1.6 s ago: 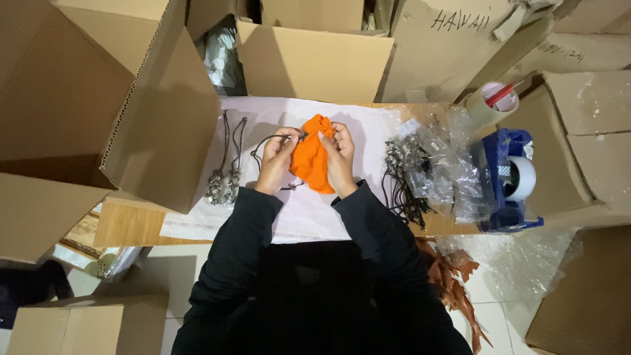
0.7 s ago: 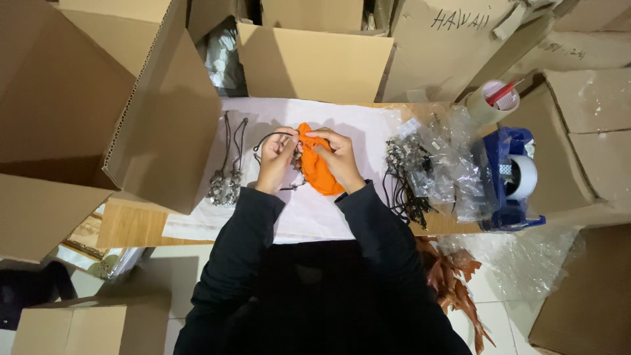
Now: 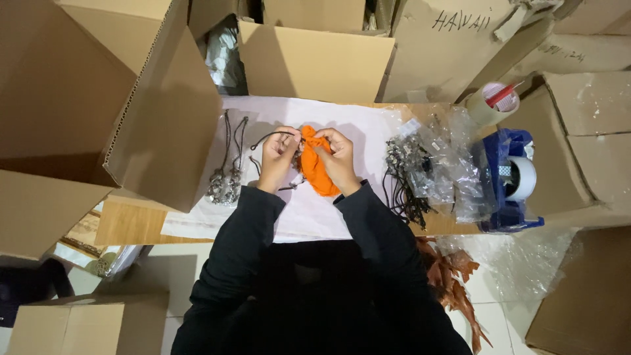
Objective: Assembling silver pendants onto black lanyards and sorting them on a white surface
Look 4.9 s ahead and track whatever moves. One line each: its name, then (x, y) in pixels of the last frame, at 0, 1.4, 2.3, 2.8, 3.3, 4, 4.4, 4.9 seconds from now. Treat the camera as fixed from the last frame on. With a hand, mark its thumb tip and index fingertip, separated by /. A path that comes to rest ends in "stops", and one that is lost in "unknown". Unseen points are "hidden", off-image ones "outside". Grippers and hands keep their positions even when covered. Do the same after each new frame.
left hand: (298, 136)/(297, 133) (291, 132)/(285, 131) (286, 129)/(281, 130) (284, 130)/(278, 130) (283, 131)/(278, 125) (300, 136)/(298, 133) stops
right hand: (315, 144)/(315, 137) (335, 127)/(341, 121) (297, 148)/(297, 148) (302, 146)/(301, 149) (328, 129)/(317, 131) (341, 129)/(318, 120) (303, 144)/(304, 137) (326, 134)/(320, 136)

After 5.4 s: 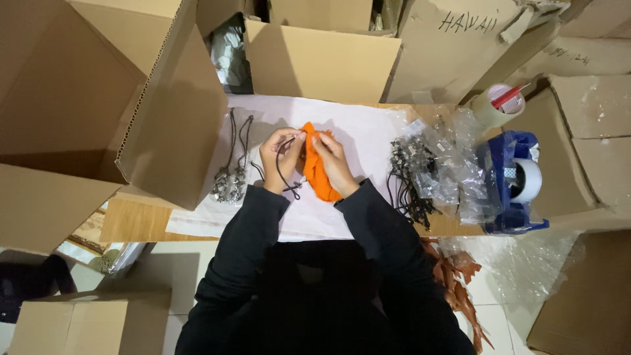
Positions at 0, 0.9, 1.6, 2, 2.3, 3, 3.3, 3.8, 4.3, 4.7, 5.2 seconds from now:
right hand: (312, 136)/(307, 130) (309, 142)/(308, 136) (311, 134)/(310, 128) (307, 147)/(308, 142) (330, 131)/(324, 129) (309, 142)/(313, 140) (325, 131)/(327, 130) (331, 128)/(329, 122) (311, 139)/(317, 146) (332, 126)/(332, 127) (320, 138)/(329, 129)

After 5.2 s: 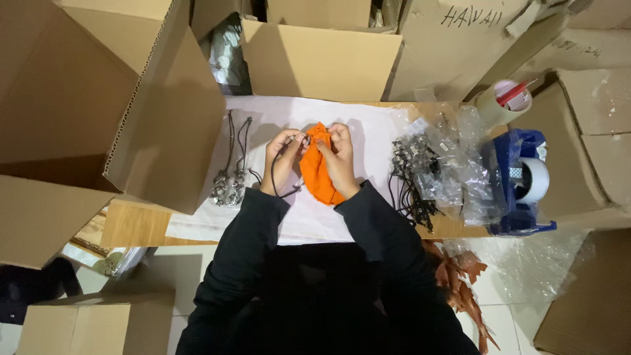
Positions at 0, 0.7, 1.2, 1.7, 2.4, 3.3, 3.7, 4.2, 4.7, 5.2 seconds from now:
black cord necklace with silver pendants: (291, 157) (290, 160) (290, 161) (287, 159) (287, 159) (285, 157) (285, 157) (284, 157) (297, 161) (303, 164)
left hand: (299, 134)/(303, 137) (299, 136)/(301, 135) (298, 136)/(301, 136) (291, 133)/(294, 132) (287, 133)/(289, 132) (299, 138)/(293, 135) (301, 137)/(290, 135) (299, 138)/(291, 135) (310, 144)/(305, 140) (318, 147)/(313, 160)
right hand: (319, 141)/(327, 131) (308, 145)/(306, 152) (314, 139)/(310, 153) (307, 143)/(304, 143) (316, 140)/(316, 135) (302, 148)/(303, 146) (332, 129)/(325, 127) (305, 144)/(303, 131) (319, 140)/(317, 131) (328, 136)/(321, 134)

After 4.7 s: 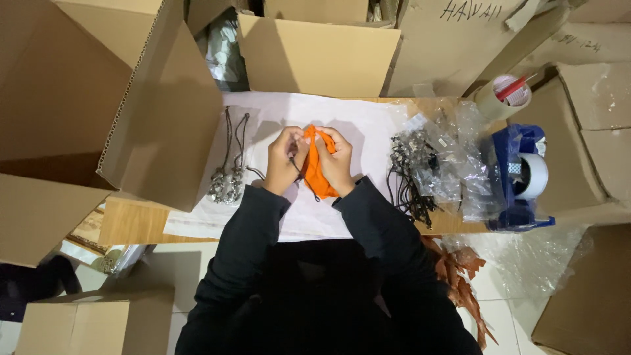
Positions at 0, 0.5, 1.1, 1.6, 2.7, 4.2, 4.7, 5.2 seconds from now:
black cord necklace with silver pendants: (295, 158) (300, 161) (293, 155) (291, 156) (286, 153) (285, 152) (285, 153) (280, 148)
left hand: (308, 140)/(302, 136) (315, 143)/(310, 156) (300, 131)/(302, 141) (300, 132)/(300, 145) (292, 129)/(293, 139) (282, 126)/(287, 137) (282, 127)/(285, 138) (264, 125)/(274, 131)
right hand: (317, 136)/(314, 127) (325, 132)/(318, 130) (317, 130)/(316, 122) (307, 137)/(309, 146) (299, 141)/(302, 150) (301, 147)/(302, 138) (301, 146)/(300, 134) (302, 145)/(301, 140)

